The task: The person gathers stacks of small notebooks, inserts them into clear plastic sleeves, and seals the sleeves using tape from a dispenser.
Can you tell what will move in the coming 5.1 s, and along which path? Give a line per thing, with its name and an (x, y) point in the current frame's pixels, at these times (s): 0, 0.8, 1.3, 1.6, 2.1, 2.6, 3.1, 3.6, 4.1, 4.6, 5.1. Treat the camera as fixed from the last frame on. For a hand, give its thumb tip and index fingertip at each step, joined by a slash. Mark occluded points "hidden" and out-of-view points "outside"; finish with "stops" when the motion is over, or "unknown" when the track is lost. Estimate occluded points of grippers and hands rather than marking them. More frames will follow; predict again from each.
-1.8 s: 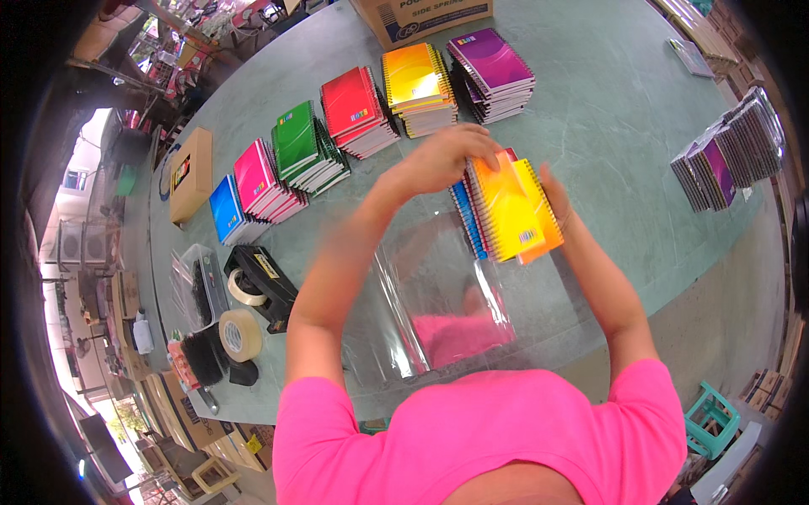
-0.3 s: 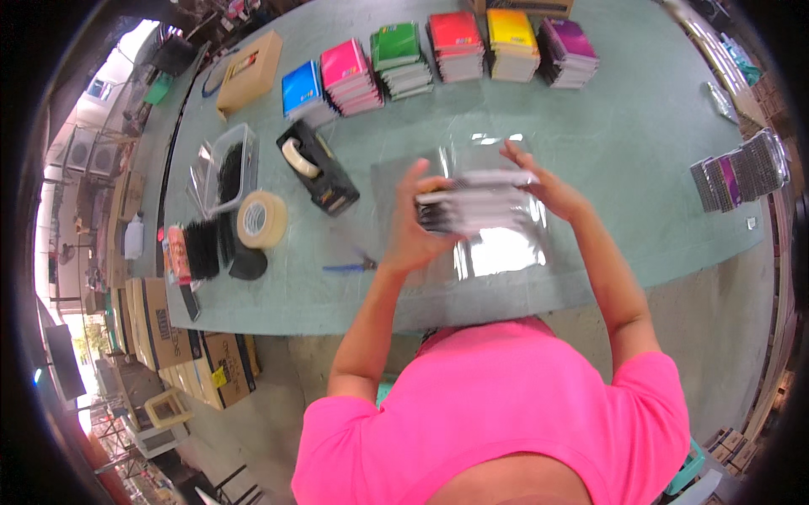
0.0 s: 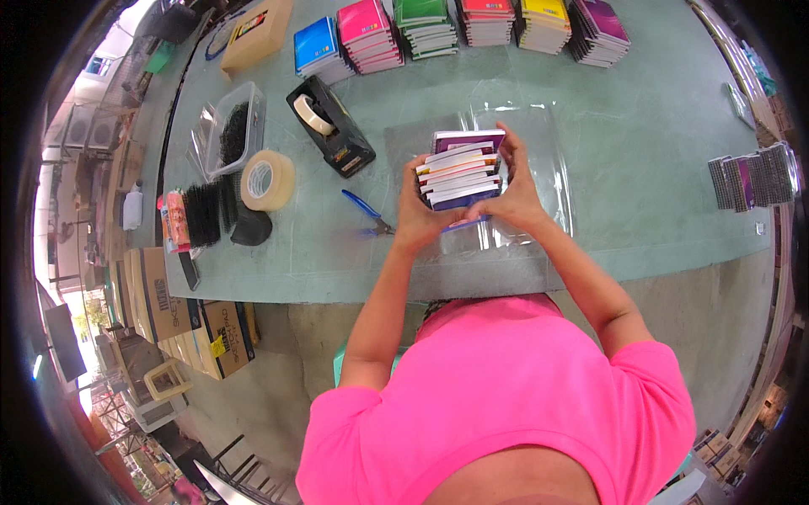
stack of small multicolored spiral notebooks: (461, 174) (471, 197) (497, 200) (496, 189) (485, 161) stops
clear plastic wrapping sleeve: (493, 189) (493, 189) (493, 189) (493, 189) (493, 189) (484, 180) (496, 181) (497, 182) (497, 180) (475, 180) (462, 183)
left hand: (472, 215)/(430, 158) (477, 217)/(443, 172) (487, 217)/(477, 173) (495, 211)/(471, 166) (496, 179)/(480, 166) (497, 169)/(480, 161) (500, 167)/(478, 161) (502, 166)/(479, 160) (461, 128)/(436, 134) (462, 128)/(455, 125) (412, 159)/(400, 155)
right hand: (461, 208)/(491, 136) (464, 226)/(482, 154) (482, 222)/(507, 171) (485, 211)/(505, 166) (525, 163)/(541, 141) (535, 159)/(549, 140) (562, 161)/(557, 164) (552, 158)/(550, 163) (537, 142)/(553, 159) (477, 173)/(485, 174) (487, 182)/(479, 162)

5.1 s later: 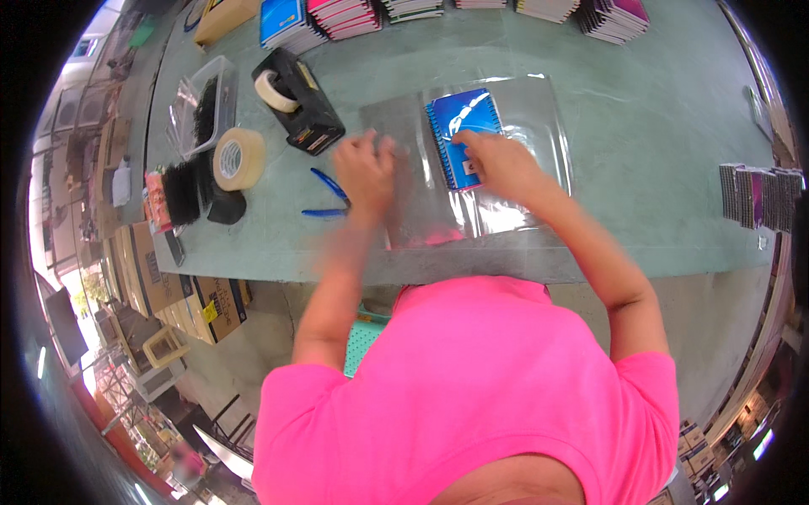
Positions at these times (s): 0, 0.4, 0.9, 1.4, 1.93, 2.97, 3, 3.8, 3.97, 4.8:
stack of small multicolored spiral notebooks: (464, 136) (466, 138) (464, 145) (458, 153) (456, 147) (462, 146) (462, 146) (475, 125) (474, 124) (467, 126)
clear plastic wrapping sleeve: (442, 158) (445, 162) (461, 155) (453, 160) (456, 156) (463, 157) (463, 156) (475, 130) (474, 130) (467, 128)
left hand: (385, 136)/(372, 131) (413, 159)/(402, 164) (435, 147)/(423, 153) (453, 165)/(439, 158) (459, 166)/(444, 164) (348, 133)/(337, 146) (371, 131)/(358, 144) (461, 160)/(425, 96) (479, 171)/(450, 95) (442, 198)/(467, 180)
right hand: (466, 164)/(459, 141) (466, 169)/(449, 123) (445, 178)/(437, 118) (430, 141)/(413, 85) (477, 159)/(447, 137) (460, 148)/(457, 91) (458, 149)/(456, 91) (489, 150)/(516, 95) (477, 151)/(495, 99) (495, 152)/(486, 132)

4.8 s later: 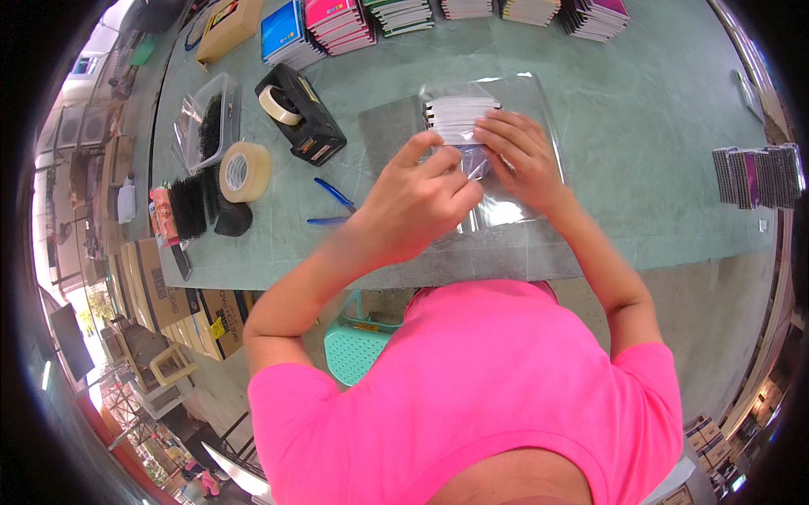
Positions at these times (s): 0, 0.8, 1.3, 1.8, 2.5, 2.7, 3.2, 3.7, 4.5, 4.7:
stack of small multicolored spiral notebooks: (463, 126) (458, 123) (466, 125) (464, 135) (453, 134) (462, 131) (457, 133) (467, 123) (449, 157) (442, 159)
clear plastic wrapping sleeve: (463, 129) (458, 125) (466, 125) (465, 138) (453, 134) (462, 131) (457, 133) (468, 126) (449, 153) (442, 155)
left hand: (442, 194)/(464, 176) (447, 146)/(438, 94) (455, 123)/(455, 104) (455, 163)/(460, 147) (288, 120)/(292, 128) (306, 137)/(311, 145) (453, 140)/(453, 149) (476, 165)/(461, 177) (418, 115)/(434, 121) (408, 110)/(427, 118)
right hand: (491, 151)/(481, 131) (475, 151)/(477, 133) (473, 127)/(468, 98) (487, 159)/(470, 133) (474, 134)/(453, 117) (482, 131)/(462, 110) (472, 138)/(456, 95) (459, 119)/(437, 70) (453, 121)/(446, 126) (461, 107)/(441, 119)

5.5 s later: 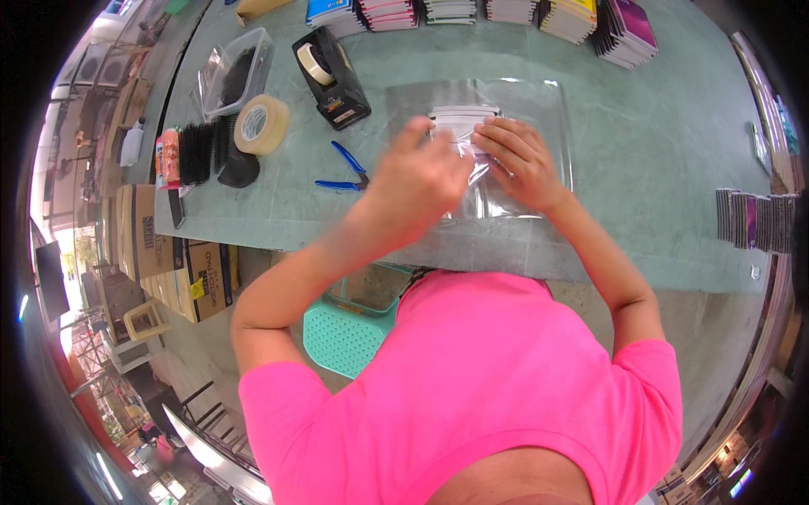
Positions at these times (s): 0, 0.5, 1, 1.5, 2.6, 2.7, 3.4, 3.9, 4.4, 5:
stack of small multicolored spiral notebooks: (465, 135) (468, 139) (466, 140) (475, 155) (462, 136) (462, 134) (466, 129) (471, 152) (460, 136) (468, 141)
clear plastic wrapping sleeve: (465, 135) (468, 139) (466, 140) (475, 155) (462, 136) (462, 134) (466, 129) (471, 152) (460, 136) (468, 141)
left hand: (450, 190)/(460, 173) (461, 131)/(469, 125) (452, 117)/(464, 105) (460, 135)/(482, 114) (439, 159)/(440, 134) (456, 166)/(456, 137) (456, 136)/(452, 106) (457, 158)/(455, 143) (451, 171)/(459, 153) (326, 78)/(329, 90)
right hand: (490, 162)/(476, 138) (492, 162)/(472, 140) (492, 163)/(473, 144) (492, 165)/(472, 146) (484, 170)/(470, 148) (481, 169)/(469, 147) (467, 128)/(483, 98) (475, 145)/(474, 140) (469, 155)/(447, 131) (480, 157)/(456, 137)

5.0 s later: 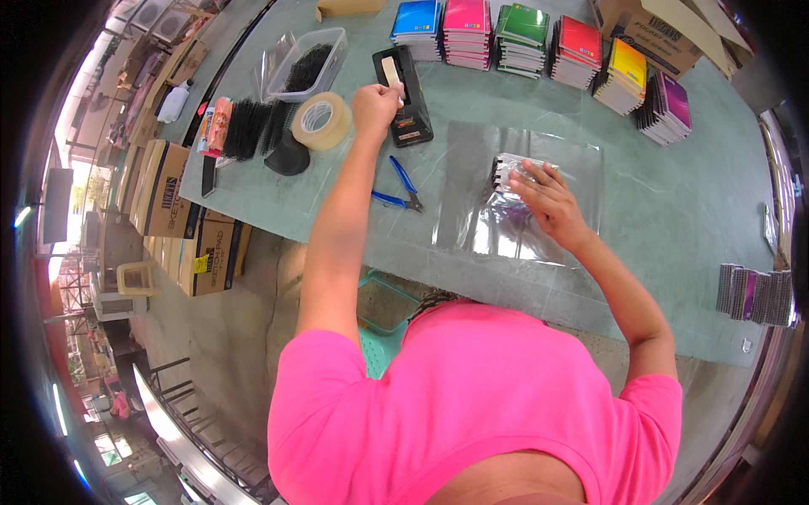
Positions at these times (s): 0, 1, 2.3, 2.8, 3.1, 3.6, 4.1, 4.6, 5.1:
stack of small multicolored spiral notebooks: (520, 184) (507, 185) (747, 286) (748, 288) (746, 283) (743, 300) (735, 311) (714, 298) (699, 303)
clear plastic wrapping sleeve: (520, 184) (511, 188) (745, 285) (746, 286) (744, 281) (741, 299) (732, 311) (714, 298) (701, 304)
left hand: (397, 94)/(395, 106) (501, 207)/(480, 213) (593, 344)/(607, 344) (594, 341)/(607, 342) (595, 342)/(609, 343) (609, 318)/(615, 313) (718, 291)/(719, 274) (732, 295)/(737, 260) (719, 271)/(714, 263)
right hand: (526, 201)/(511, 179) (512, 198)/(507, 153) (731, 292)/(751, 287) (741, 295)/(759, 298) (732, 293)/(756, 292) (745, 307)/(752, 310) (740, 337)/(733, 309) (720, 329)/(711, 294) (708, 331)/(702, 302)

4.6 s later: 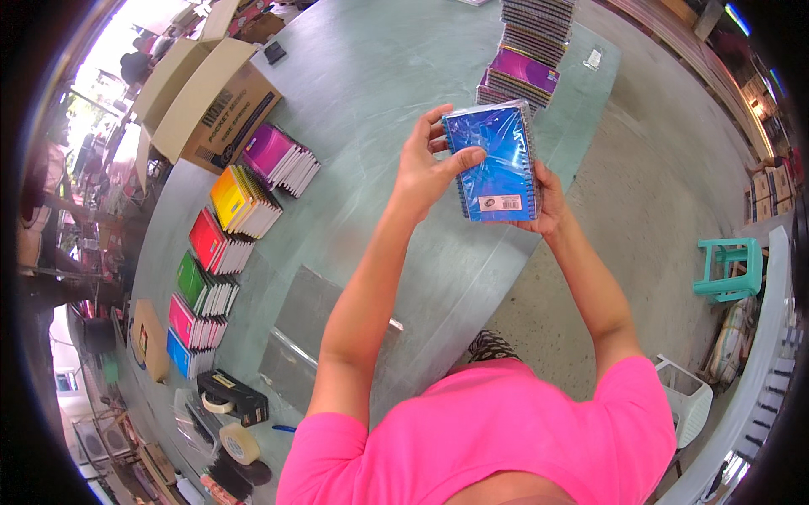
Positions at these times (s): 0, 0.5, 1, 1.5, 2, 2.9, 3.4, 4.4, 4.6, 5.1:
stack of small multicolored spiral notebooks: (492, 162) (495, 183) (536, 68) (491, 70) stops
clear plastic wrapping sleeve: (492, 162) (495, 183) (537, 69) (504, 39) hidden hidden hidden hidden hidden hidden
blue spiral notebook: (178, 352) (178, 352) (178, 352) (178, 352) (178, 352) (180, 340) (178, 346) (261, 338) (272, 345) (273, 329)
pink spiral notebook: (181, 319) (181, 319) (181, 319) (181, 319) (181, 319) (181, 319) (181, 319) (253, 312) (272, 319) (285, 321)
pink spiral notebook: hidden hidden hidden hidden hidden hidden hidden (170, 330) (169, 323) (243, 323)
left hand: (482, 150)/(448, 111) (450, 156)/(451, 143) (450, 220)/(445, 217) (418, 218)/(415, 217) (329, 373)/(323, 361) (199, 343)/(176, 339) (199, 349)/(191, 340) (205, 327)/(204, 313) (201, 312)/(194, 301) (224, 309)/(226, 296)
right hand: (535, 161)/(488, 160) (533, 181)/(495, 176) (544, 64)/(564, 58) (398, 120)/(399, 109) outside (234, 359)/(225, 354) (233, 360)/(231, 358) (240, 298)/(242, 312) (259, 318)/(262, 320) (255, 292)/(257, 303)

